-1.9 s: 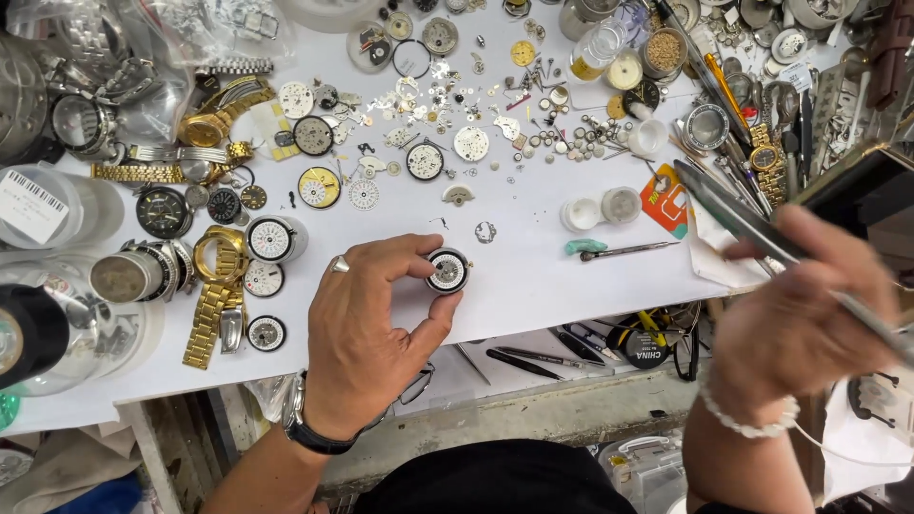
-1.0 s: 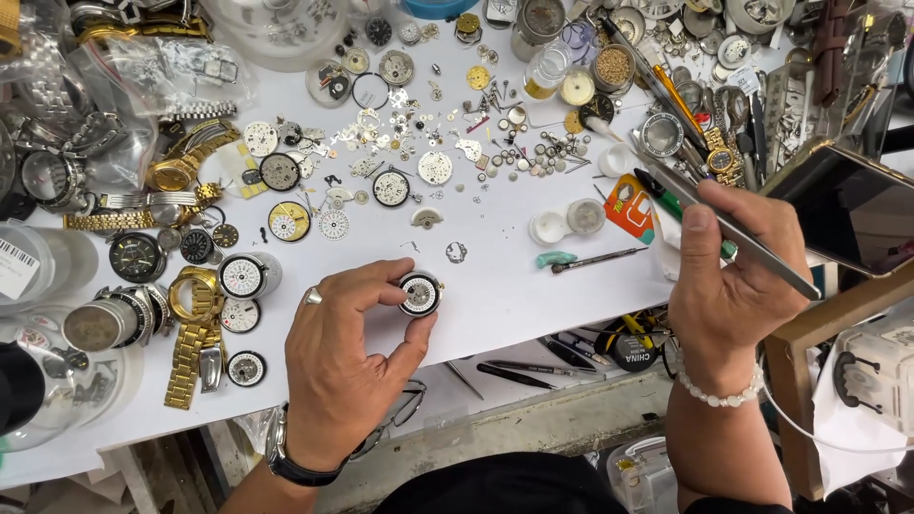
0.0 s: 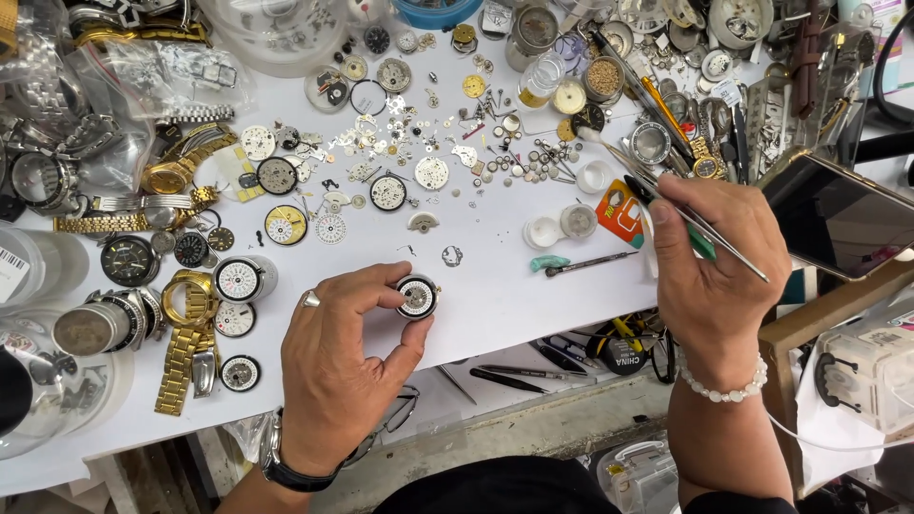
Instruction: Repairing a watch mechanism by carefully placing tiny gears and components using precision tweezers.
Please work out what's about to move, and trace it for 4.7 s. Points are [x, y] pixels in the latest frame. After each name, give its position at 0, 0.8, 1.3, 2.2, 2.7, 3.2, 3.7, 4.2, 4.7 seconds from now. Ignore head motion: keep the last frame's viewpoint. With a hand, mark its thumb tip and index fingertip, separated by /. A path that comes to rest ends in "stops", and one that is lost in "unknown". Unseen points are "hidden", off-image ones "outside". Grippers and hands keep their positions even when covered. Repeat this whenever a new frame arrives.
steel tweezers: [685, 213] [785, 375] [805, 337] [783, 348] [786, 307] [727, 352] [711, 337] [669, 332] [625, 338]
yellow pointed tool: hidden hidden hidden [670, 243] [670, 243] [655, 257] [658, 257] [649, 257] [649, 257]
orange SIM card holder: [620, 213] [620, 213] [620, 213] [620, 213] [620, 213] [620, 213] [619, 229] stops
green-handled brush: [688, 233] [688, 233] [688, 233] [693, 234] [693, 193] [680, 228] stops
folded white paper: [678, 260] [678, 260] [678, 260] [695, 252] [698, 216] [682, 273] stops
small whitish round piece: [587, 134] [689, 356] hidden hidden hidden hidden hidden hidden hidden
right hand: [661, 196]/[666, 184] [736, 366]/[734, 357] [775, 311]/[793, 290] [790, 343]/[762, 313] [780, 299]/[766, 267] [718, 347]/[716, 315] [694, 330]/[687, 304] [653, 332]/[655, 301] [607, 336]/[600, 310]

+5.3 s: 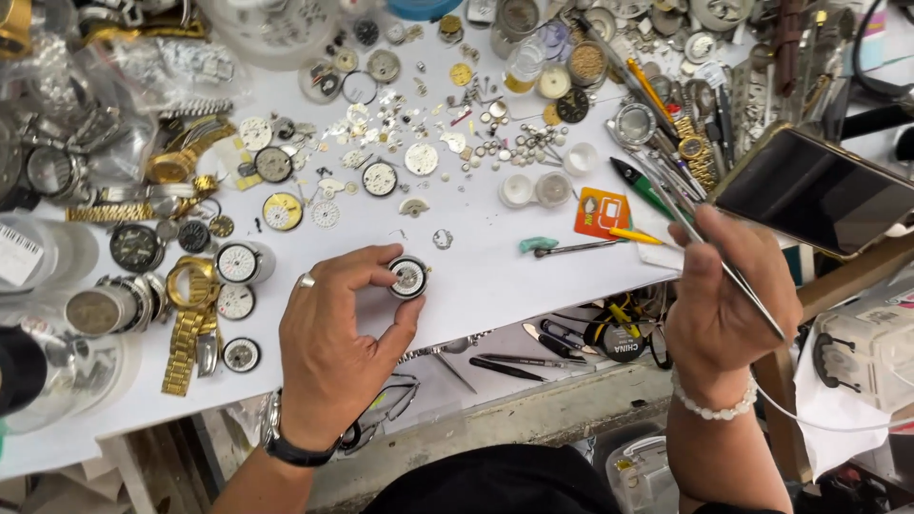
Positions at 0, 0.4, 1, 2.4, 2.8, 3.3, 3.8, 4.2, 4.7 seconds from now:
steel tweezers: [714, 257] [762, 228] [743, 150] [725, 134] [727, 134] [669, 92] [424, 24] [284, 62] [726, 85]
small jar of gold-colored bits: [587, 63] [587, 63] [587, 63] [605, 109] [609, 104] [564, 86] [355, 60] [276, 93] [273, 92]
left hand: [416, 296]/[382, 276] [421, 298]/[386, 279] [417, 297]/[381, 281] [414, 297]/[381, 282] [414, 297]/[381, 282] [406, 303]/[371, 283] [399, 309]/[366, 292] [393, 311]/[363, 295] [411, 303]/[380, 285]
right hand: [702, 244]/[710, 214] [731, 195]/[757, 178] [705, 130]/[708, 118] [692, 118]/[697, 107] [695, 117]/[698, 108] [665, 87]/[669, 68] [374, 19]/[374, 17] [252, 70]/[251, 59] [652, 57]/[669, 20]

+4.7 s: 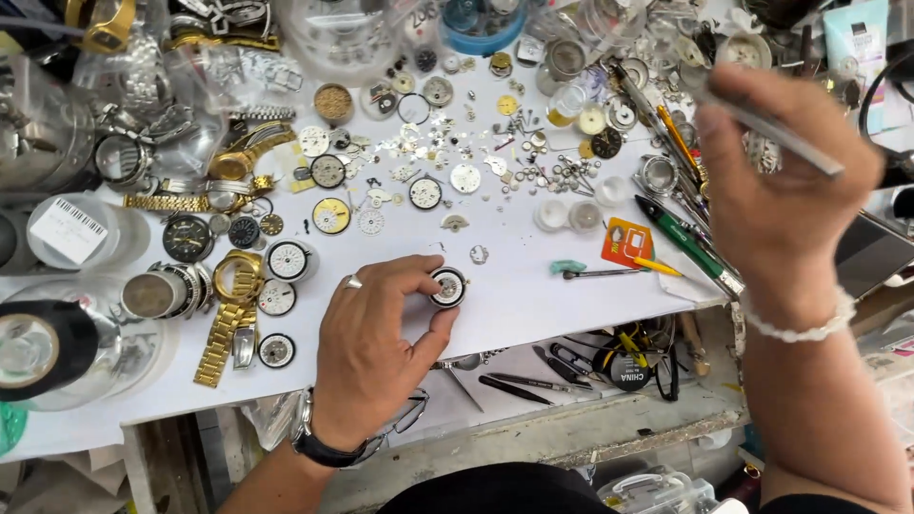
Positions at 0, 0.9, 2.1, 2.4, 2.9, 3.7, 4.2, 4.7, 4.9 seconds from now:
steel tweezers: [768, 130] [698, 60] [605, 93] [586, 100] [691, 328] outside [612, 510] [576, 467] [557, 426]
small clear bottle with white cap: [573, 99] [573, 99] [573, 99] [561, 99] [586, 282] [549, 484] [548, 466] [529, 444] [534, 442]
left hand: [451, 308]/[428, 288] [450, 308]/[426, 285] [446, 312]/[428, 276] [445, 311]/[424, 279] [502, 472]/[437, 372] [554, 513]/[548, 475] [541, 487]/[534, 438] [531, 472]/[527, 426] [531, 469]/[527, 423]
right hand: [702, 100]/[721, 70] [655, 80]/[649, 65] [592, 81]/[625, 64] [558, 105]/[593, 85] [590, 297]/[635, 283] [567, 511]/[573, 469] outside/[556, 430] [541, 456]/[545, 425] [537, 453]/[539, 425]

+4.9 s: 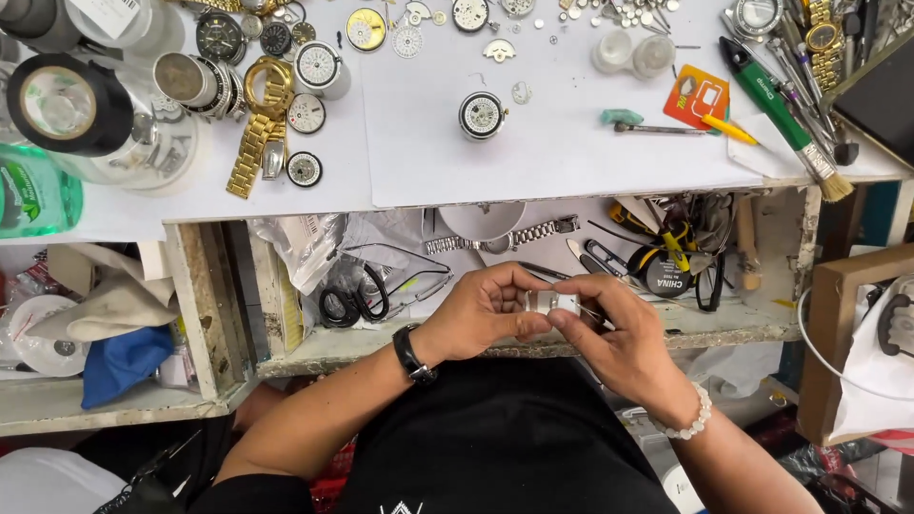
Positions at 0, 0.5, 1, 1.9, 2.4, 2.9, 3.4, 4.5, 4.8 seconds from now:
steel tweezers: [578, 294] [552, 218] [561, 259] outside outside outside outside outside outside
left hand: [544, 327]/[547, 289] [551, 314]/[555, 274] [517, 158]/[475, 24] [504, 132]/[470, 28] [501, 132]/[470, 31] [498, 133]/[470, 29] [496, 134]/[467, 28] [489, 133]/[464, 32] [488, 134]/[461, 31]
right hand: [552, 314]/[559, 287] [567, 220]/[569, 206] [582, 281]/[571, 245] outside outside outside outside outside outside

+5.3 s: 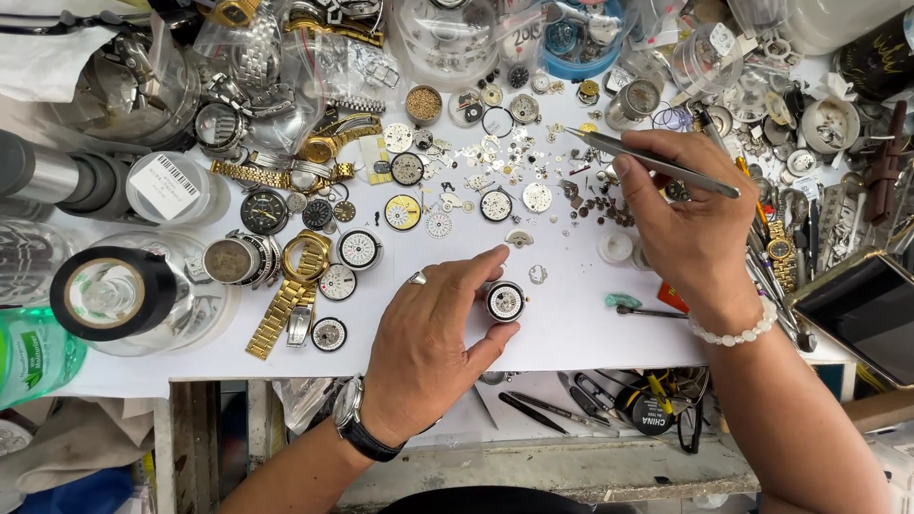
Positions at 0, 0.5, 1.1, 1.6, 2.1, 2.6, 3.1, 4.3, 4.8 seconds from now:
steel tweezers: [654, 163] [651, 157] [670, 163] [670, 165] [665, 160] [666, 156] [658, 162] [782, 236] [764, 243]
right hand: [623, 155]/[628, 138] [618, 149]/[627, 134] [643, 157]/[648, 138] [641, 153]/[646, 141] [637, 153]/[641, 140] [638, 148]/[642, 132] [627, 159]/[627, 141] [759, 218]/[776, 200] [725, 219]/[745, 198]

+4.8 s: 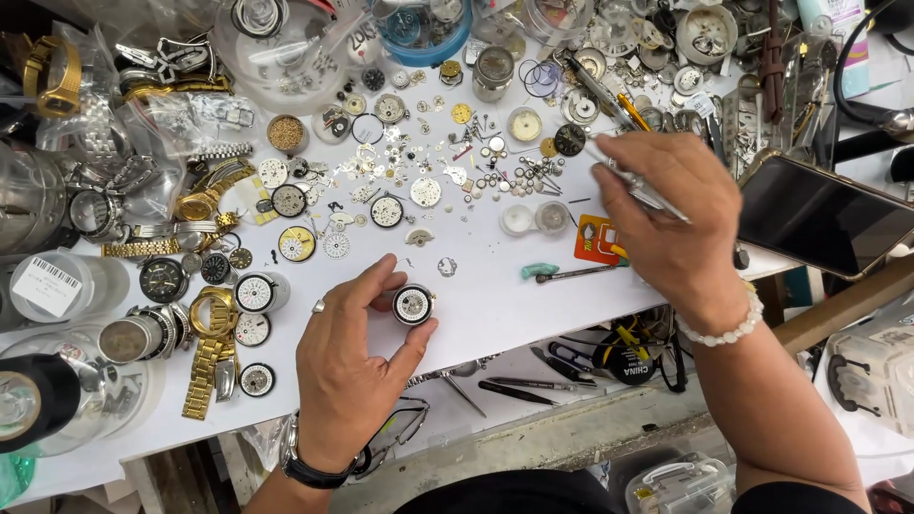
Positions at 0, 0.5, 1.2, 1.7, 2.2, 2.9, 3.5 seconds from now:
steel tweezers: [637, 183] [687, 170] [693, 162] [733, 124] [694, 129] [800, 140] hidden
right hand: [599, 168]/[602, 144] [656, 156]/[665, 138] [651, 146]/[664, 125] [691, 113]/[706, 101] [652, 117]/[669, 117] [761, 117]/[784, 104] [653, 96]/[656, 88]

